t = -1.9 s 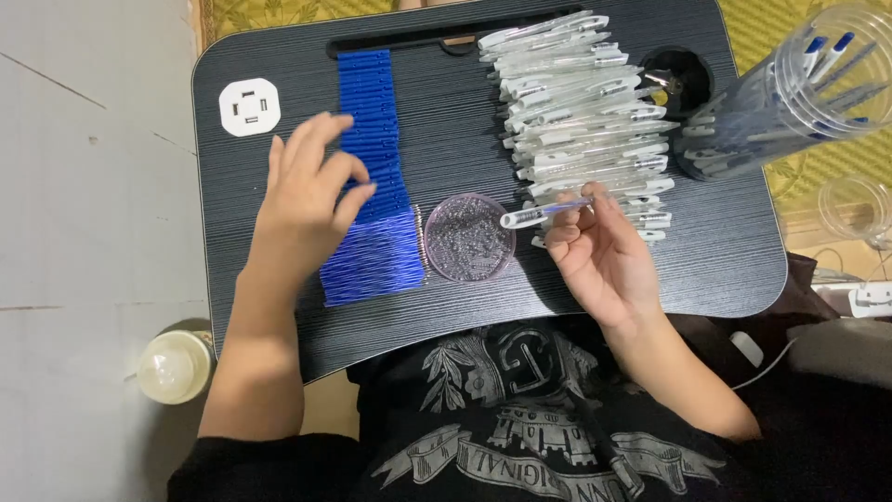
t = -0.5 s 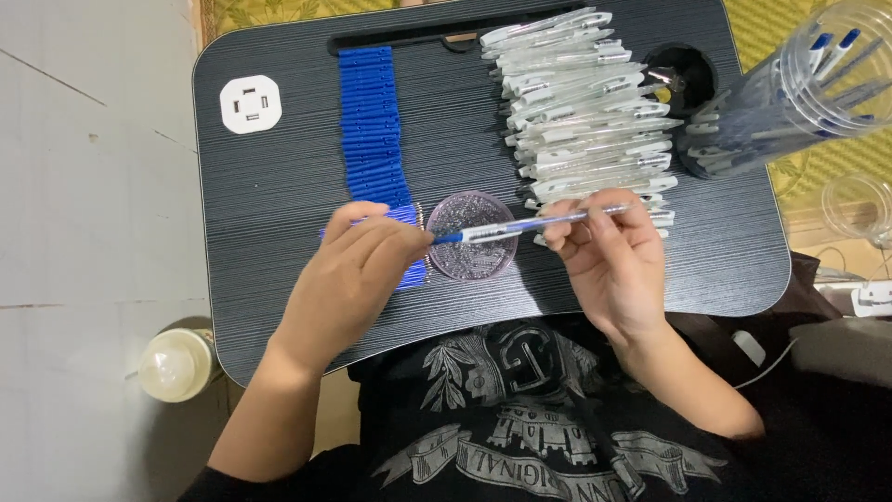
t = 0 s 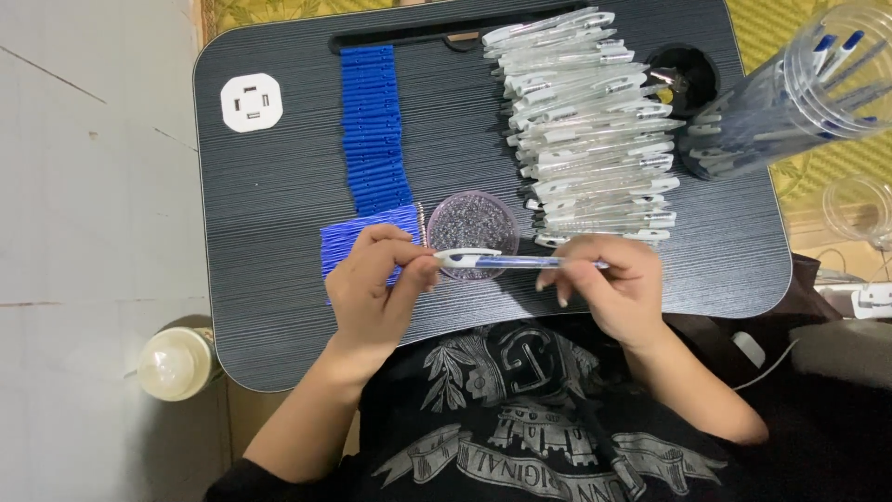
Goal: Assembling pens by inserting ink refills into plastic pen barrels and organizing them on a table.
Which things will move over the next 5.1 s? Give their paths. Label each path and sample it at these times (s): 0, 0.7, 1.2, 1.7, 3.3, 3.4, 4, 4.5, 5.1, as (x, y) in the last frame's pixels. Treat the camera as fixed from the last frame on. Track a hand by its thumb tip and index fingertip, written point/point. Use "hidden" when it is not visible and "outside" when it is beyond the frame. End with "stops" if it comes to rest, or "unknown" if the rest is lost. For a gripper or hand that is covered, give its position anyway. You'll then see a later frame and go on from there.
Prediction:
clear pen barrel with white clip: (519, 261) (521, 250) (524, 249) (534, 249) hidden hidden hidden hidden hidden
clear pen barrel with white clip: (602, 237) (602, 237) (602, 237) (602, 237) (602, 237) (602, 237) (585, 250) (587, 254) (580, 256)
blue pen plunger: (446, 259) (460, 248) (466, 252) (477, 256) hidden hidden hidden hidden hidden
left hand: (443, 256)/(440, 260) (448, 238)/(447, 244) (457, 247)/(448, 254) (468, 252)/(457, 261) (446, 254)/(440, 251) (444, 250)/(442, 252) (454, 258)/(450, 249) (454, 257)/(447, 254) (467, 262)/(457, 257)
right hand: (565, 260)/(561, 280) (560, 252)/(559, 254) (563, 247)/(559, 250) (575, 246)/(576, 242) (814, 161)/(817, 146) (686, 202)/(688, 212) (602, 264)/(600, 244) (603, 265)/(600, 249) (588, 262)/(588, 248)

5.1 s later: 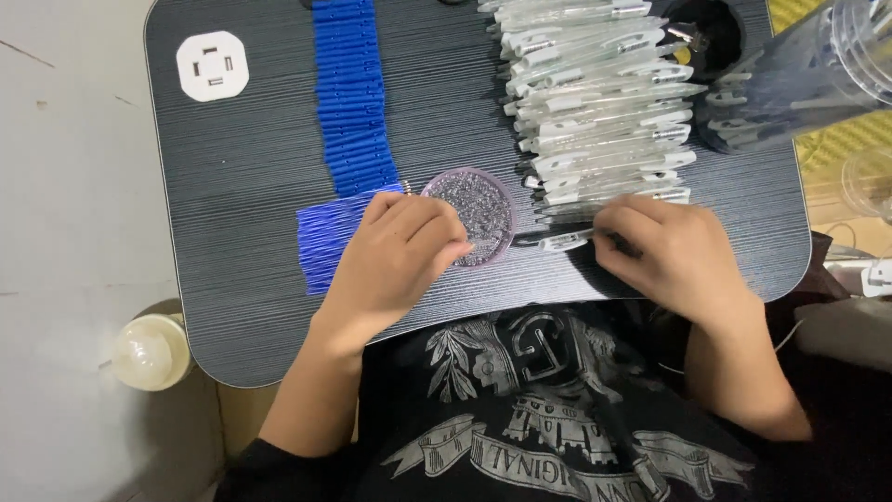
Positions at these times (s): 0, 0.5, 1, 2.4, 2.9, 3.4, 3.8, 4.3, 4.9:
clear pen barrel with white clip: (596, 236) (554, 241) (575, 242) (537, 244) (538, 240) (534, 242) (528, 246) (609, 221) (596, 233)
left hand: (470, 243)/(460, 239) (469, 243)/(457, 245) (516, 266)/(506, 262) (494, 254)/(493, 235) (492, 250)/(491, 234) (491, 253)/(487, 234) (485, 272)/(473, 248) (388, 243)/(383, 239) (367, 277)/(368, 279)
right hand: (603, 240)/(604, 225) (559, 240)/(557, 238) (588, 255)/(584, 236) (642, 322)/(641, 317) (632, 329)/(636, 326) (642, 338)/(649, 336) (625, 276)/(659, 278) (589, 251)/(583, 239) (581, 254)/(568, 244)

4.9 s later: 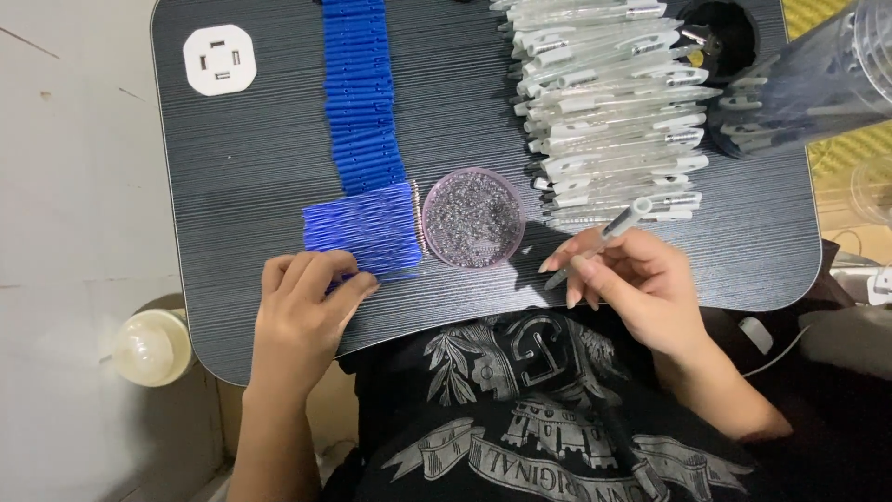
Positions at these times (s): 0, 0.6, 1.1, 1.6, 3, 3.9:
clear pen barrel with white clip: (601, 241) (604, 257) (556, 248) (544, 259) (572, 245) (541, 273)
blue pen plunger: hidden hidden hidden hidden (461, 225) (472, 271)
thin blue ink refill: (365, 279) (385, 292) (437, 273) (461, 280) (568, 245) hidden
left hand: (370, 280)/(371, 282) (381, 286)/(376, 286) (412, 270)/(430, 274) (428, 271)/(446, 281) (423, 246)/(432, 216) (456, 282)/(461, 262)
right hand: (585, 261)/(572, 251) (580, 265)/(569, 252) (561, 232)/(553, 223) (556, 244)/(542, 236) (577, 254)/(565, 232) (550, 266)/(536, 251)

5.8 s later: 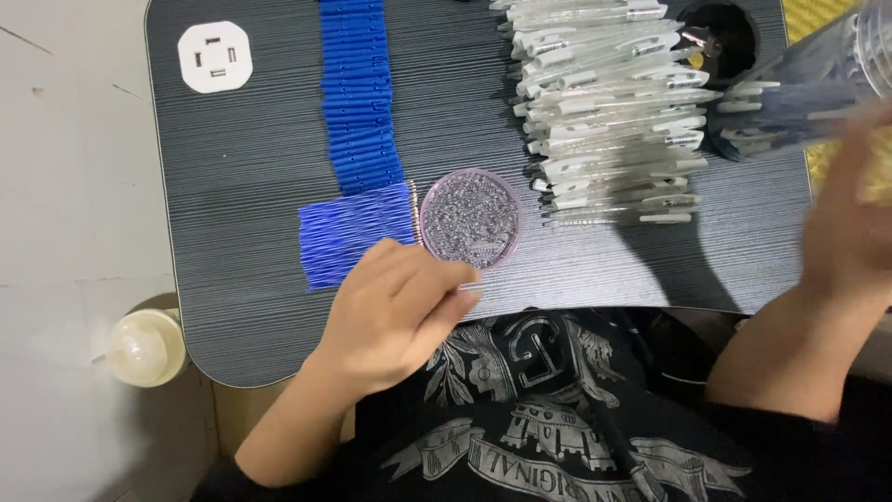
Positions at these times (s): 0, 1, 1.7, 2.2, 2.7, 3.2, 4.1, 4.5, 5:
clear pen barrel with white clip: hidden (654, 243) (585, 201) (601, 210) (592, 204) (580, 204) (584, 206) (584, 206) (578, 199)
left hand: (474, 290)/(471, 278) (484, 229)/(477, 223) (474, 215)/(462, 229) (467, 214)/(464, 217) (465, 225)/(472, 229) (472, 227)/(476, 229) (472, 231)/(476, 223) (462, 230)/(474, 212) (468, 234)/(483, 224)
right hand: (792, 130)/(803, 132) (638, 238)/(649, 237) (609, 200)/(608, 189) (628, 204)/(625, 196) (619, 201)/(617, 193) (609, 196)/(602, 193) (607, 201)/(603, 200) (609, 199)/(606, 195) (608, 193)/(603, 191)

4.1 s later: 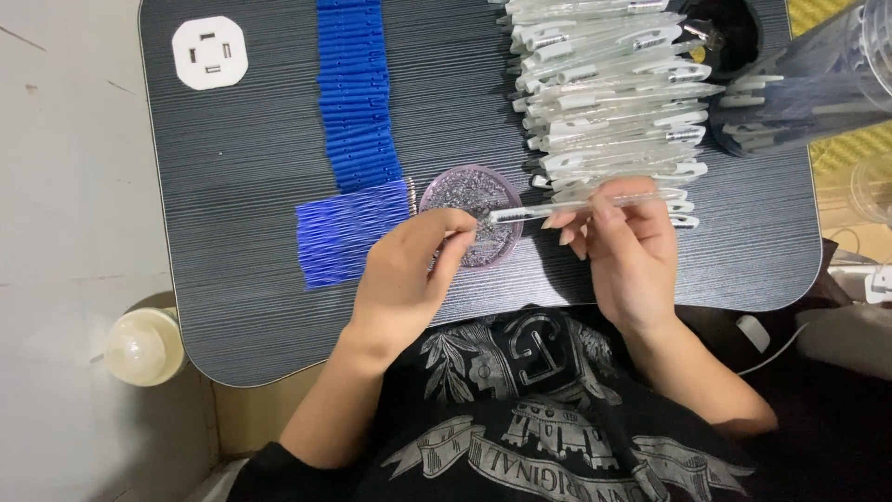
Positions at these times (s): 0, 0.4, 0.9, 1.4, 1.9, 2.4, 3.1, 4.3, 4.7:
clear pen barrel with white clip: (583, 206) (583, 206) (577, 199) (571, 203) (573, 204) (549, 211) (549, 210) (565, 213) (569, 213)
right hand: (606, 201)/(602, 200) (608, 199)/(605, 195) (607, 193)/(602, 191) (604, 195)/(598, 194) (603, 196)/(597, 194) (580, 203)/(571, 204) (584, 198)/(577, 203) (597, 206)/(591, 207) (597, 206)/(592, 211)

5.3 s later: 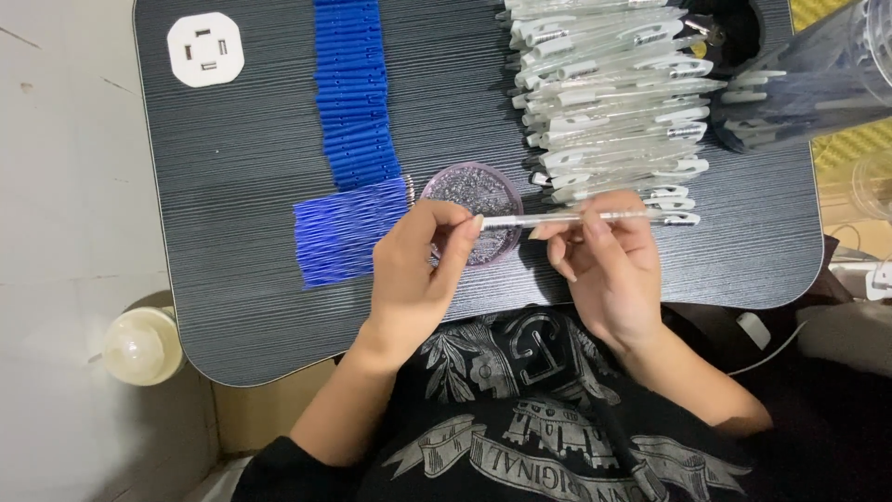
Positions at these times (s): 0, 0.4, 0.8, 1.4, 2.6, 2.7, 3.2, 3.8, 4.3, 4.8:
clear pen barrel with white clip: (571, 218) (554, 223) (672, 202) (671, 205) (623, 206) (587, 214) (574, 232) (580, 226) (583, 223) (577, 215)
thin blue ink refill: hidden hidden hidden hidden hidden (379, 247) (435, 257) (589, 223) (592, 219) (586, 213)
left hand: (478, 217)/(469, 228) (485, 223)/(474, 220) (504, 240)/(502, 218) (528, 233)/(536, 222) (373, 235)/(364, 236) (381, 235)/(372, 239) (429, 257)/(418, 259) (351, 164)/(342, 159) (356, 171)/(353, 156) (394, 195)/(384, 178)
right hand: (597, 216)/(593, 212) (584, 222)/(578, 222) (681, 197)/(668, 194) (688, 197)/(679, 198) (655, 203)/(649, 206) (630, 208)/(629, 216) (604, 226)/(602, 229) (612, 220)/(601, 211) (617, 217)/(605, 206) (621, 211)/(615, 207)

